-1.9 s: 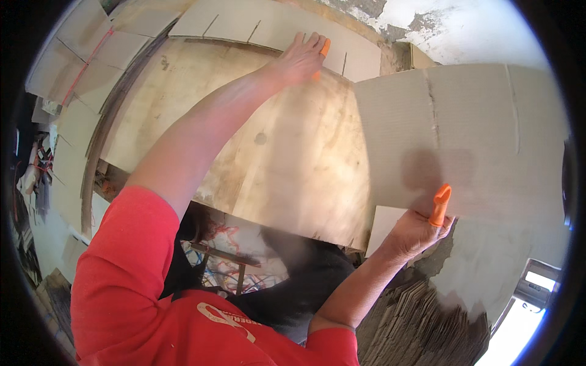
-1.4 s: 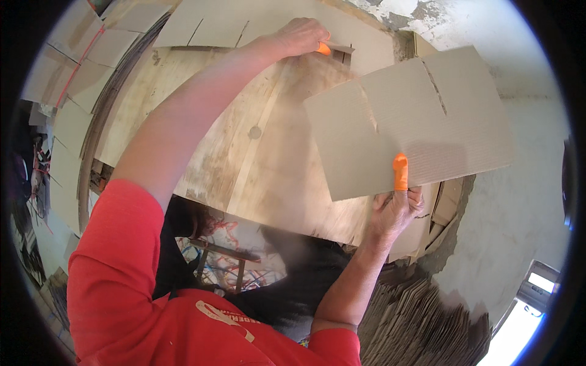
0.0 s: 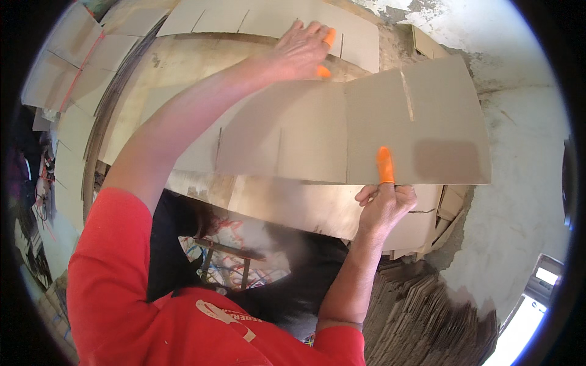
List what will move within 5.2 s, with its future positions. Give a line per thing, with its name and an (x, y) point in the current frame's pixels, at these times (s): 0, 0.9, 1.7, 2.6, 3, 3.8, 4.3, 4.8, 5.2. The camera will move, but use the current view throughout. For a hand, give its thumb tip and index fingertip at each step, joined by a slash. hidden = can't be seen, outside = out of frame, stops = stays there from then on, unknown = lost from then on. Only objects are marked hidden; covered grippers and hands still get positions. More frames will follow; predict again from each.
short slotted cardboard divider: (398, 126) (402, 121) (421, 115) (328, 189) (328, 192) (332, 199) (336, 187) (339, 176) (341, 168)
long slotted cardboard strip: (256, 133) (258, 130) (222, 154) (192, 200) (218, 218) (207, 226) (139, 212) (196, 184) (206, 181)
long slotted cardboard strip: (270, 18) (274, 25) (230, 23) (193, 126) (198, 131) (199, 137) (171, 143) (205, 118) (216, 116)
short slotted cardboard divider: (414, 218) (414, 218) (414, 218) (414, 218) (414, 218) (485, 269) (299, 199) (286, 169) (272, 167)
left hand: (325, 63)/(322, 42) (323, 31)/(330, 29) (316, 40)/(334, 29) (235, 188)/(235, 174) (233, 186)/(237, 176) (232, 196)/(240, 182) (231, 199)/(235, 185) (198, 98)/(190, 97) (210, 97)/(213, 84)
right hand: (387, 165)/(379, 156) (374, 169)/(369, 159) (364, 176)/(373, 158) (407, 184)/(415, 169) (375, 226)/(387, 207) (492, 293)/(534, 279) (374, 270)/(395, 248) (329, 233)/(340, 212) (310, 228)/(309, 212)

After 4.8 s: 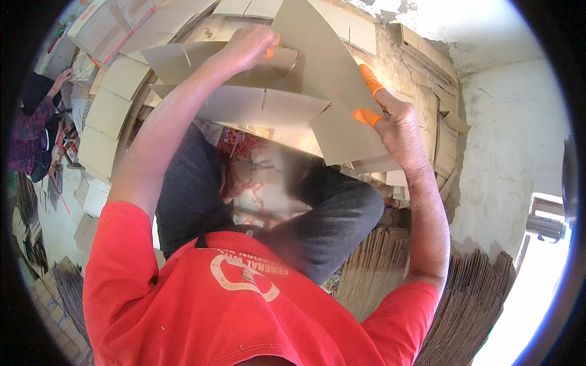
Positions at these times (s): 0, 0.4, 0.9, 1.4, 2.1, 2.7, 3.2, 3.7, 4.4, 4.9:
short slotted cardboard divider: (359, 101) (360, 99) (369, 113) (369, 115) (376, 168) (366, 166) (359, 103) (369, 107) (369, 109) (382, 154)
long slotted cardboard strip: (256, 107) (264, 107) (295, 114) (292, 115) (258, 110) (255, 108) (257, 110) (302, 113) (303, 113) (251, 105)
long slotted cardboard strip: (261, 69) (269, 67) (291, 73) (288, 74) (251, 65) (233, 57) (246, 60) (288, 68) (291, 69) (244, 63)
short slotted cardboard divider: (331, 84) (316, 94) (318, 104) (316, 103) (321, 149) (332, 156) (315, 87) (323, 99) (321, 98) (320, 89)
short slotted cardboard divider: (409, 133) (409, 133) (409, 133) (413, 133) (355, 58) (295, 52) (256, 82) (271, 90) (267, 89) (266, 88)
short slotted cardboard divider: hidden hidden hidden hidden hidden hidden (410, 129) (410, 129) (416, 137) (403, 54)
left hand: (263, 50)/(261, 47) (273, 50)/(275, 43) (255, 77)/(263, 52) (249, 85)/(253, 61) (237, 97)/(240, 86) (242, 91)/(244, 82) (250, 93)/(253, 83) (238, 97)/(244, 71) (234, 95)/(241, 71) (198, 94)/(197, 79)
right hand: (363, 115)/(368, 98) (346, 128)/(345, 116) (386, 177)/(401, 158) (400, 171)/(407, 152) (438, 120)/(455, 78) (385, 108)/(389, 61) (306, 122)/(292, 106) (416, 165)/(435, 156) (403, 169)/(411, 158) (447, 109)/(486, 84)

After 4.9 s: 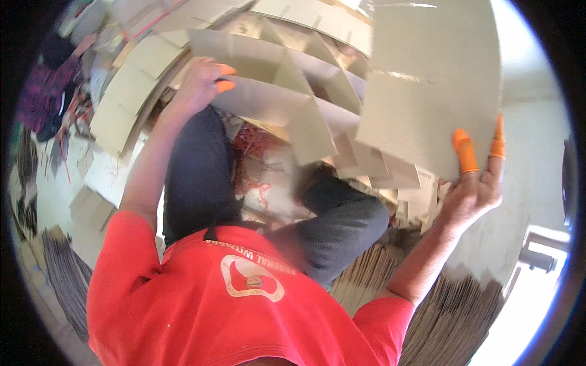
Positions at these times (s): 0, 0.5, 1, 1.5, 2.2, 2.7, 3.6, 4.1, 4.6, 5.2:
short slotted cardboard divider: (396, 170) (395, 167) (394, 163) (394, 159) (378, 116) (371, 151) hidden hidden hidden hidden
long slotted cardboard strip: (279, 105) (239, 107) (241, 101) (240, 103) (295, 102) (291, 108) (145, 60) (157, 48) (157, 48) hidden
long slotted cardboard strip: (279, 64) (214, 47) (212, 43) (210, 45) (273, 58) (288, 74) hidden hidden hidden hidden
short slotted cardboard divider: (346, 101) (349, 118) (351, 138) (353, 159) (344, 99) (339, 122) hidden hidden hidden hidden
short slotted cardboard divider: (298, 91) (316, 148) (316, 143) (313, 147) (302, 81) (292, 106) hidden hidden hidden hidden
short slotted cardboard divider: (432, 82) (273, 47) (268, 40) (260, 48) (247, 69) (235, 59) hidden hidden hidden hidden
short slotted cardboard divider: hidden hidden hidden hidden hidden (420, 145) (420, 145) (426, 154) (459, 130) (441, 75)
long slotted cardboard strip: (316, 16) (316, 16) (316, 16) (316, 16) (316, 16) (316, 16) (316, 16) (316, 16) (316, 16) (326, 27)
left hand: (230, 85)/(232, 71) (236, 86)/(234, 81) (241, 85)/(238, 77) (243, 86)/(241, 77) (243, 88)/(247, 78) (278, 82)/(310, 49) (159, 62)/(149, 49) (207, 59)/(205, 42) (299, 51)/(300, 38) (348, 51)/(349, 48)
right hand: (463, 136)/(498, 118) (321, 87)/(332, 35) (310, 76)/(320, 23) (302, 79)/(306, 36) (270, 116)/(265, 102) (354, 101)/(370, 90) (406, 182)/(428, 179) (407, 192)/(414, 180) (456, 191)/(460, 184) (451, 136)/(454, 130)

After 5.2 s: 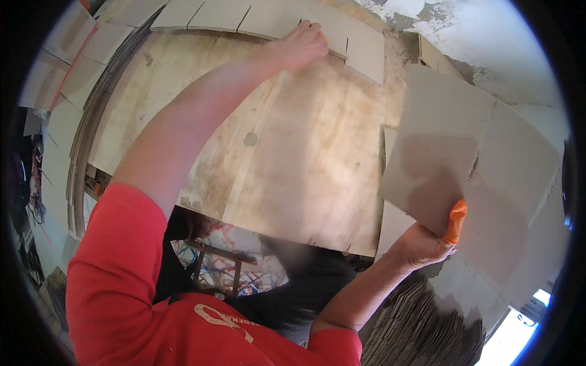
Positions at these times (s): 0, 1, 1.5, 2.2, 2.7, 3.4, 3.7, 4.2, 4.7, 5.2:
short slotted cardboard divider: (476, 183) (435, 156) (431, 158) (421, 156) (418, 154) (421, 159) (433, 153) (450, 262) (324, 252) (353, 252)
long slotted cardboard strip: (273, 18) (262, 61) (254, 114) (256, 123) (266, 134) (255, 136) (249, 141) (245, 225) (206, 185) (255, 224)
long slotted cardboard strip: hidden (288, 29) (288, 29) (288, 29) (274, 25) (276, 16) (266, 23) (187, 244) (149, 201) (231, 226)
left hand: (305, 50)/(306, 46) (309, 92)/(314, 87) (305, 159)/(319, 145) (316, 186)/(332, 165) (306, 43)/(308, 38) (328, 19)/(326, 14) (313, 39)/(336, 26) (325, 185)/(329, 183) (265, 225)/(269, 193) (231, 219)/(237, 212)
right hand: (456, 213)/(462, 197) (379, 171)/(383, 164) (374, 176)/(372, 171) (380, 176)/(380, 164) (376, 175)/(377, 167) (374, 176)/(372, 168) (360, 176)/(371, 164) (381, 203)/(381, 215) (366, 191)/(373, 184) (381, 244)/(408, 232)

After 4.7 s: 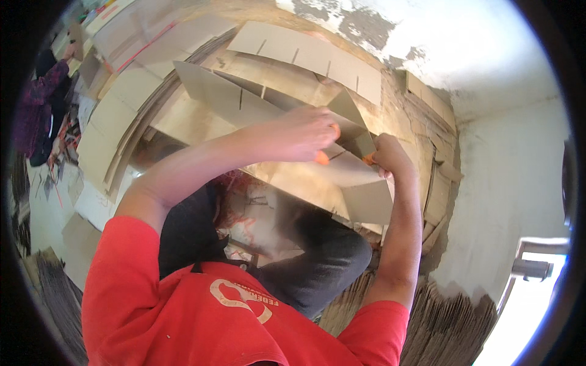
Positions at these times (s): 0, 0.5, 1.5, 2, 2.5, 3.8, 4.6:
short slotted cardboard divider: (360, 156) (369, 170) (363, 164) hidden hidden (370, 179) hidden
long slotted cardboard strip: (279, 137) (308, 168) (290, 167) (279, 167) (266, 155) (303, 177) (266, 163)
long slotted cardboard strip: (288, 103) (318, 130) (301, 131) (276, 124) (267, 113) (305, 131) (262, 121)
short slotted cardboard divider: (406, 186) (406, 186) (446, 190) (385, 170) (353, 162) (314, 156) (315, 145)
short slotted cardboard divider: hidden hidden hidden hidden hidden (401, 191) (401, 148)
left hand: (320, 157)/(325, 137) (294, 159)/(301, 152) (293, 160)/(300, 149) (296, 160)/(300, 151) (287, 98)/(287, 93) (266, 125)/(278, 106) (249, 146)/(252, 135)
right hand: (373, 158)/(377, 156) (385, 224)/(406, 212) (461, 226)/(488, 200) (419, 215)/(439, 172) (395, 207)/(409, 165) (387, 226)/(394, 212) (443, 207)/(473, 176)

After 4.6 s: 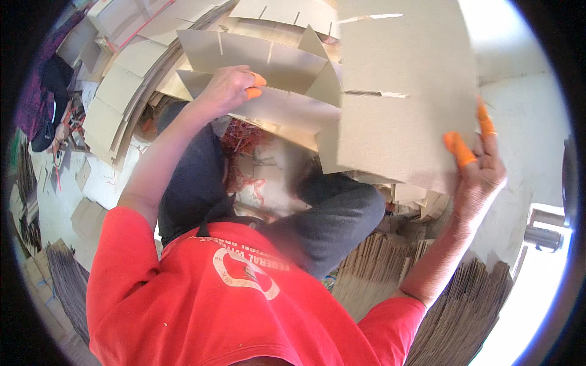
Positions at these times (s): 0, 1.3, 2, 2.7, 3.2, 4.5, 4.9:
short slotted cardboard divider: hidden (378, 114) (381, 123) (381, 126) (360, 160) (375, 112) (376, 109)
long slotted cardboard strip: (275, 108) (281, 102) (315, 118) (315, 116) (249, 96) (303, 104) (285, 95)
long slotted cardboard strip: (270, 62) (282, 59) (311, 73) (312, 74) (236, 50) (311, 71) (305, 64)
short slotted cardboard divider: (323, 91) (337, 90) (336, 104) (338, 106) (338, 153) (334, 96) (328, 86)
short slotted cardboard divider: (407, 87) (293, 85) (277, 87) (276, 87) (300, 142) (287, 63) (289, 76)
short slotted cardboard divider: hidden (415, 154) (415, 154) (482, 139) (325, 38) (235, 64) (238, 73)
left hand: (257, 93)/(260, 82) (269, 85)/(273, 79) (257, 89)/(263, 76) (256, 84)/(262, 60) (217, 81)/(218, 65) (234, 80)/(232, 78) (234, 87)/(243, 61)
right hand: (455, 138)/(480, 107) (300, 110)/(306, 97) (392, 192)/(400, 182) (489, 183)/(499, 169) (392, 121)/(415, 72) (277, 113)/(270, 112) (298, 98)/(323, 62)

